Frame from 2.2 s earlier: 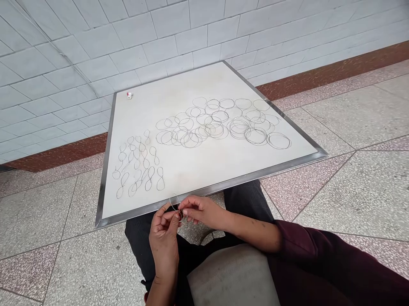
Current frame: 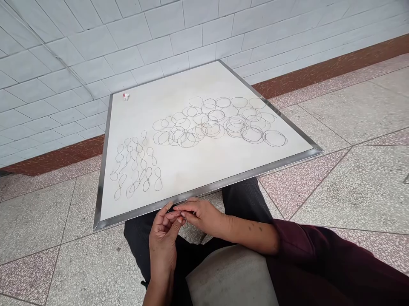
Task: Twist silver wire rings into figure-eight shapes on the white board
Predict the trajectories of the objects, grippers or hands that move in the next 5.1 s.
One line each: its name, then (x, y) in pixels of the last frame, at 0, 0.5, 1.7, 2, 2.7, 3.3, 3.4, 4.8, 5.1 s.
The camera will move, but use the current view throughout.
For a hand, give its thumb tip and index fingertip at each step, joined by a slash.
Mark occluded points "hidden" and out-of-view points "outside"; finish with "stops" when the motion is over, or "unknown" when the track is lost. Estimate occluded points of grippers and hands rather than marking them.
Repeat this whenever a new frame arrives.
thin silver wire loop: (179, 215) (177, 214) (179, 216) (177, 217) (176, 217) (174, 219) (175, 219) (174, 215) (173, 205)
left hand: (181, 217)/(171, 204) (179, 215)/(171, 206) (179, 214)/(171, 205) (177, 214)/(169, 206) (177, 215)/(168, 205) (177, 216)/(167, 206) (178, 216)/(169, 207) (173, 212)/(165, 198) (171, 200)/(162, 187)
right hand: (182, 214)/(172, 210) (181, 214)/(171, 210) (182, 217)/(172, 214) (181, 225)/(175, 214) (183, 218)/(181, 222) (183, 220)/(181, 222) (184, 221)/(181, 221) (177, 222)/(179, 221) (174, 210)/(176, 211)

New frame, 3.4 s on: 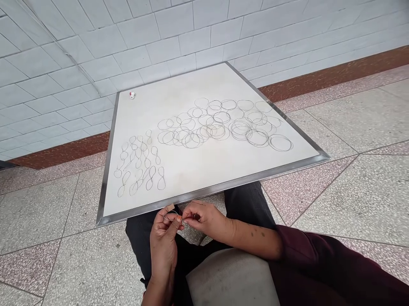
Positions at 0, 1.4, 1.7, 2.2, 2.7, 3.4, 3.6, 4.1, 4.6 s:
thin silver wire loop: (178, 218) (178, 214) (176, 203) (175, 190) (170, 178) (165, 180) (165, 180) (167, 175) (165, 173)
left hand: (181, 215)/(172, 206) (176, 211)/(168, 197) (175, 199)/(166, 186) (174, 186)/(167, 176) (156, 190)/(154, 180) (165, 197)/(169, 189) (165, 197)/(169, 188) (163, 191)/(166, 183) (162, 187)/(163, 179)
right hand: (186, 221)/(184, 221) (180, 221)/(181, 221) (177, 210)/(178, 210) (176, 196)/(176, 195) (174, 182)/(175, 181) (170, 184)/(171, 183) (170, 184)/(171, 183) (169, 184)/(171, 182) (166, 181)/(168, 181)

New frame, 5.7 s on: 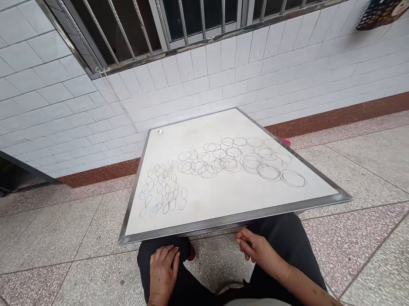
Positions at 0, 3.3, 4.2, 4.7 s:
thin silver wire loop: hidden (200, 165) (206, 221) (208, 238)
left hand: (176, 254)/(178, 248) (177, 221)/(182, 223) (195, 217)/(200, 218) (198, 228)/(203, 243)
right hand: (237, 241)/(239, 246) (204, 156)/(205, 158) (214, 211)/(201, 204) (209, 222)/(201, 220)

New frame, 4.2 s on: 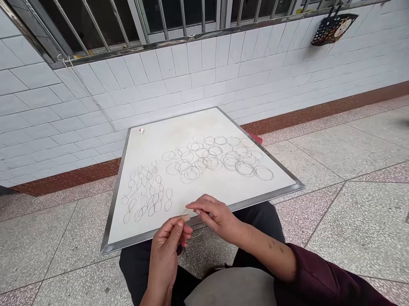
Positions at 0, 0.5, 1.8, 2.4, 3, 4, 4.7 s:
thin silver wire loop: (192, 223) (194, 239) (193, 242) (193, 237) (189, 223) (186, 232) (186, 233)
left hand: (182, 221)/(187, 221) (185, 231)/(190, 244) (192, 234)/(196, 239) (193, 232)/(190, 218) (185, 231)/(178, 213) (176, 227)/(165, 214) (179, 229)/(168, 215)
right hand: (199, 212)/(187, 208) (195, 224)/(187, 223) (191, 232)/(190, 236) (192, 231)/(189, 233) (198, 212)/(193, 212) (198, 223)/(195, 223) (188, 232)/(187, 227)

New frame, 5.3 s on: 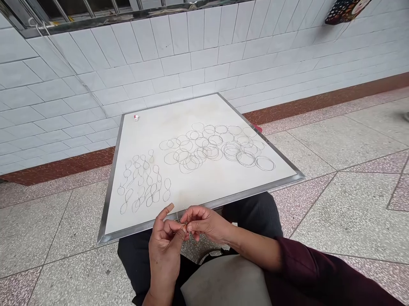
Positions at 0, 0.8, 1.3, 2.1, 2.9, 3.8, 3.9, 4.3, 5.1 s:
thin silver wire loop: (187, 229) (191, 223) (191, 227) (191, 221) (183, 224) (183, 221) (184, 221) (182, 218) (181, 216)
left hand: (185, 224)/(171, 206) (195, 229)/(184, 210) (194, 232)/(186, 212) (185, 224)/(178, 209) (179, 222)/(167, 206) (182, 225)/(170, 206) (182, 225)/(169, 206) (185, 226)/(176, 209) (181, 222)/(164, 208)
right hand: (185, 229)/(183, 224) (193, 237)/(186, 232) (192, 235)/(187, 230) (191, 235)/(190, 229) (184, 226)/(186, 226) (183, 216)/(187, 219) (183, 216)/(187, 218) (181, 213)/(185, 216) (177, 209)/(182, 212)

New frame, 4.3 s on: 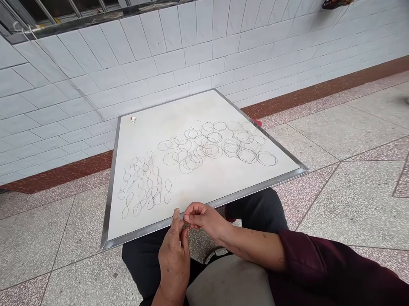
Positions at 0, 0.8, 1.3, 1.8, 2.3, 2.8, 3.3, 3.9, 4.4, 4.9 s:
thin silver wire loop: (184, 221) (184, 219) (182, 222) (178, 222) (180, 225) (178, 224) (178, 223) (179, 224) (175, 225) (176, 226)
left hand: (188, 228)/(178, 211) (183, 225)/(166, 211) (182, 226)/(168, 212) (177, 224)/(170, 212) (179, 225)/(168, 213) (180, 227)/(169, 215) (183, 229)/(172, 216) (186, 232)/(174, 215) (179, 230)/(168, 216) (179, 228)/(169, 216)
right hand: (182, 216)/(187, 218) (179, 212)/(184, 214) (179, 211)/(181, 218) (178, 217)/(181, 221) (178, 221)/(178, 225) (180, 226)/(183, 225) (181, 227)/(184, 225) (180, 229)/(185, 229) (179, 236)/(184, 230) (184, 237)/(183, 231)

